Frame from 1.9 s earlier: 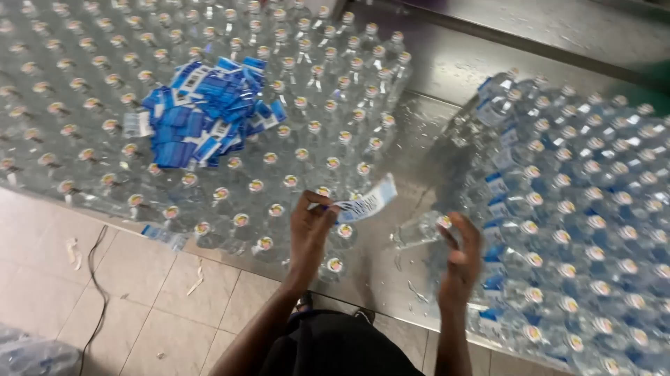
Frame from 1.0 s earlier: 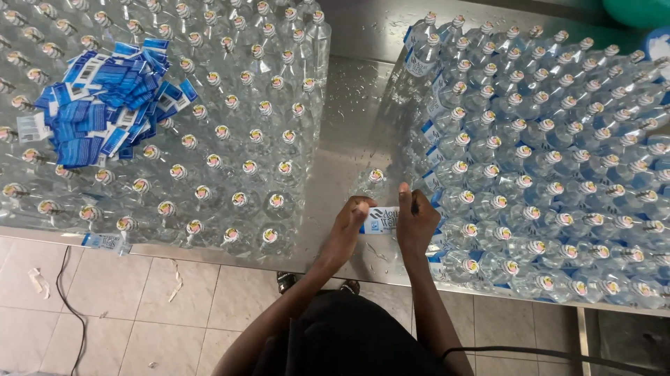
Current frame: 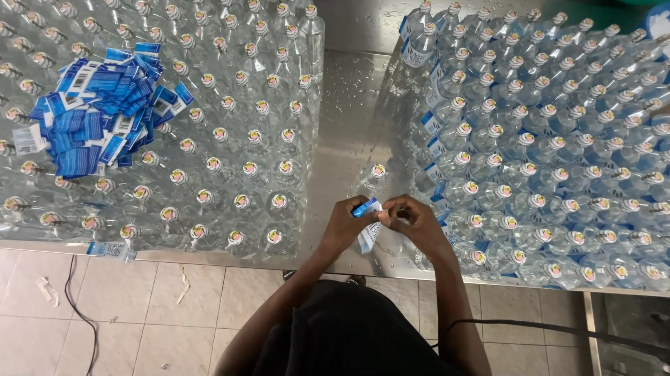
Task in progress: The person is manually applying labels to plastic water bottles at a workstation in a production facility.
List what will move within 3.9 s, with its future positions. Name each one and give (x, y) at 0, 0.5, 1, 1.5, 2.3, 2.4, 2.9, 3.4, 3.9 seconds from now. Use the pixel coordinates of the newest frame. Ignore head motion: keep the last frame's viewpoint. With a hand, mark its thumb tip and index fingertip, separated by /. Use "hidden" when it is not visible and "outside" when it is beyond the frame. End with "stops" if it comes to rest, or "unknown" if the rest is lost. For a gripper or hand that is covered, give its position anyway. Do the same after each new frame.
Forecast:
blue and white label sleeve: (370, 221) (369, 221) (370, 218) (387, 172) (376, 171) (377, 172) (377, 183) stops
left hand: (383, 215)/(375, 213) (381, 216)/(374, 195) (357, 209)/(358, 183) (367, 158)/(370, 150) (367, 169)/(371, 158) (372, 169)/(374, 159) (365, 166)/(371, 160) (358, 170)/(365, 158) (368, 166)/(367, 159)
right hand: (381, 222)/(383, 208) (377, 225)/(383, 223) (383, 236)/(386, 232) (390, 201)/(393, 198) (377, 192)/(376, 186) (386, 181)/(385, 177) (390, 166)/(382, 157) (386, 166)/(375, 160) (390, 165)/(383, 154)

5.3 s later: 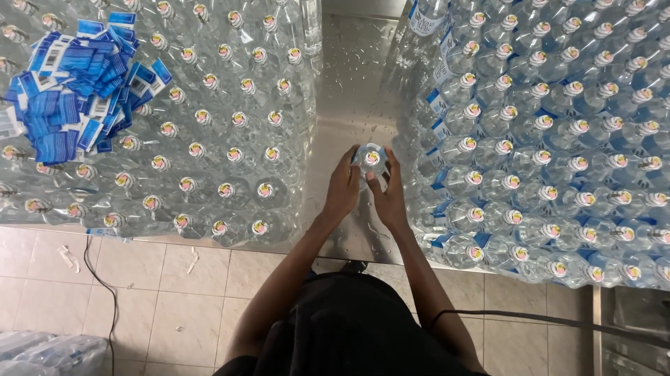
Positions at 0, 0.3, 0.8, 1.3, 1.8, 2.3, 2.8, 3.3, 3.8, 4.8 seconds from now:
blue and white label sleeve: (371, 165) (371, 164) (369, 167) (369, 167) (369, 168) (369, 169) (369, 173) (369, 176) (369, 178) (366, 184)
left hand: (355, 165)/(357, 146) (355, 160)/(357, 144) (357, 169)/(352, 148) (354, 167)/(354, 151) (354, 170)/(354, 150) (351, 173)/(352, 154) (353, 173)/(353, 153) (354, 178)/(353, 157) (349, 177)/(352, 161) (345, 172)/(349, 164)
right hand: (369, 173)/(387, 148) (374, 171)/(385, 148) (383, 164)/(389, 148) (383, 168)/(385, 152) (389, 164)/(384, 150) (389, 168)/(384, 154) (390, 170)/(391, 154) (392, 171)/(387, 157) (392, 178)/(389, 164) (378, 191)/(388, 172)

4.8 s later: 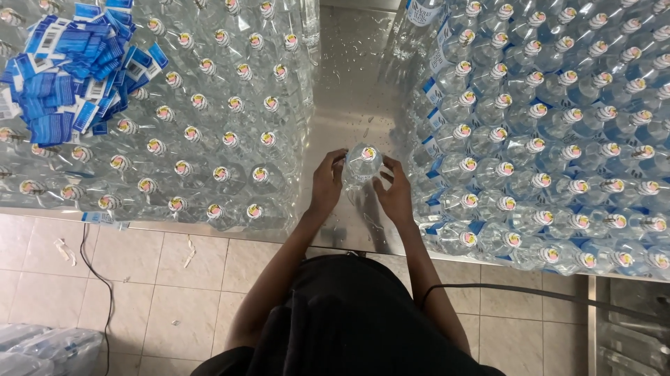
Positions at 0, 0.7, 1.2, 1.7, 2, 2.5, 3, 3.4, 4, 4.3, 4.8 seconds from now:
clear plastic water bottle: (364, 165) (362, 165) (394, 76) (416, 34) stops
blue and white label sleeve: (361, 169) (358, 169) (392, 80) (416, 36) stops
clear plastic water bottle: (294, 62) (294, 62) (294, 62) (294, 62) (300, 66) (339, 116) (360, 154) (365, 148) stops
blue and white label sleeve: hidden hidden hidden hidden hidden hidden (23, 114) (271, 141) (344, 177) (355, 184) (359, 179)
left hand: (341, 159)/(345, 151) (337, 163)/(342, 162) (306, 234)/(307, 236) (231, 263)/(239, 263) (166, 249)/(180, 250) (40, 141)/(35, 124) (7, 133)/(8, 138) (238, 148)/(228, 152) (344, 147)/(342, 181) (306, 148)/(345, 161) (362, 180)/(352, 172)
right hand: (374, 179)/(384, 160) (347, 183)/(373, 166) (374, 91)/(410, 87) (370, 80)/(386, 57) (304, 95)/(306, 59) (327, 138)/(340, 119) (347, 170)/(393, 143) (309, 145)/(316, 113) (343, 164)/(360, 175) (387, 150)/(384, 176) (367, 169)/(388, 149)

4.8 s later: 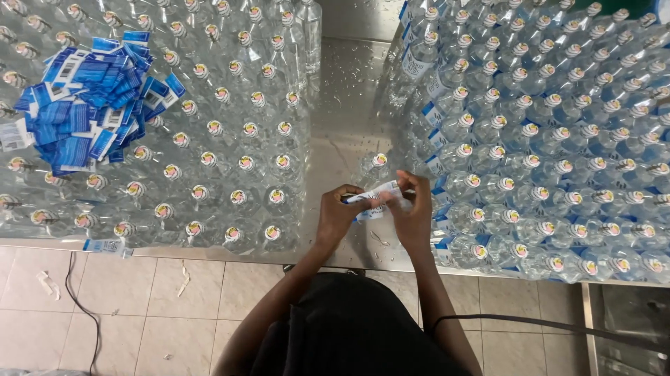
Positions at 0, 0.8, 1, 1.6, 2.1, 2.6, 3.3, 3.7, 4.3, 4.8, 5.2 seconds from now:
blue and white label sleeve: (375, 201) (371, 210) (386, 200) (377, 184) (375, 166) (379, 165) (377, 169) stops
left hand: (378, 202)/(367, 194) (373, 203)/(364, 198) (346, 189)/(357, 194) (361, 166)/(361, 158) (375, 166)/(365, 149) (369, 152)/(376, 144) (365, 159)/(372, 143) (366, 154)/(374, 145) (358, 164)/(359, 153) (355, 166)/(362, 156) (353, 172)/(358, 159)
right hand: (383, 192)/(402, 171) (385, 203)/(394, 194) (399, 200)/(408, 190) (403, 184)/(402, 179) (388, 177)/(388, 169) (389, 156)/(389, 147) (388, 158)/(385, 144) (389, 158)/(381, 146) (384, 174)/(391, 154) (390, 175)/(391, 157) (389, 179)/(391, 161)

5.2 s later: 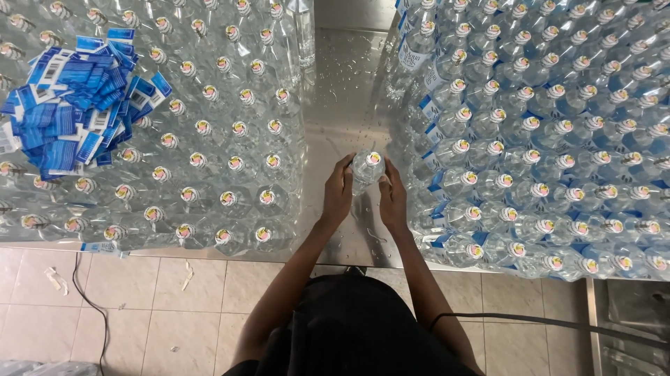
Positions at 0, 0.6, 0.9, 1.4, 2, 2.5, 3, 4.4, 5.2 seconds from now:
clear plastic water bottle: (370, 167) (368, 168) (367, 167) (401, 91) (415, 80) stops
blue and white label sleeve: (368, 169) (364, 172) (363, 172) (398, 94) (414, 83) stops
clear plastic water bottle: (285, 111) (285, 111) (285, 111) (285, 111) (295, 115) (360, 166) (371, 165) stops
blue and white label sleeve: hidden hidden hidden hidden hidden (67, 149) (320, 176) (367, 200) (373, 200)
left hand: (347, 168)/(353, 154) (350, 170)/(349, 166) (346, 166)/(346, 160) (325, 258)/(329, 250) (85, 202)/(86, 190) (68, 170)/(63, 165) (293, 186)/(289, 176) (366, 198)/(355, 191) (340, 192)/(356, 191)
right hand: (385, 175)/(387, 156) (376, 185)/(387, 161) (349, 184)/(379, 162) (388, 113)/(413, 107) (306, 147)/(312, 112) (346, 188)/(359, 165) (340, 172)/(335, 151) (363, 206)/(392, 171) (390, 198)/(394, 193)

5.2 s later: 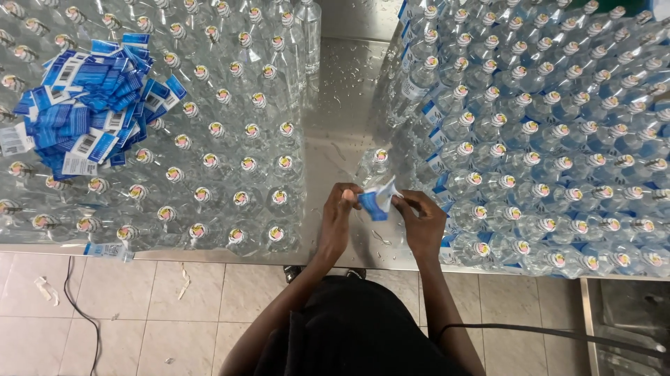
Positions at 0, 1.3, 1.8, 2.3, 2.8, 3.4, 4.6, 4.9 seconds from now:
blue and white label sleeve: (378, 200) (378, 162) (377, 162) (376, 160) (377, 161) (373, 169) stops
left hand: (347, 190)/(361, 191) (369, 158)/(365, 145) (378, 157)/(376, 143) (378, 168)/(372, 144) (365, 150)/(372, 145) (365, 152)/(375, 148) (365, 156)/(371, 150) (362, 160)/(367, 152)
right hand: (394, 198)/(398, 193) (384, 174)/(387, 162) (388, 157)/(390, 147) (387, 147)/(382, 141) (391, 153)/(381, 139) (390, 166)/(384, 154) (389, 172)/(390, 159) (390, 173)/(389, 159)

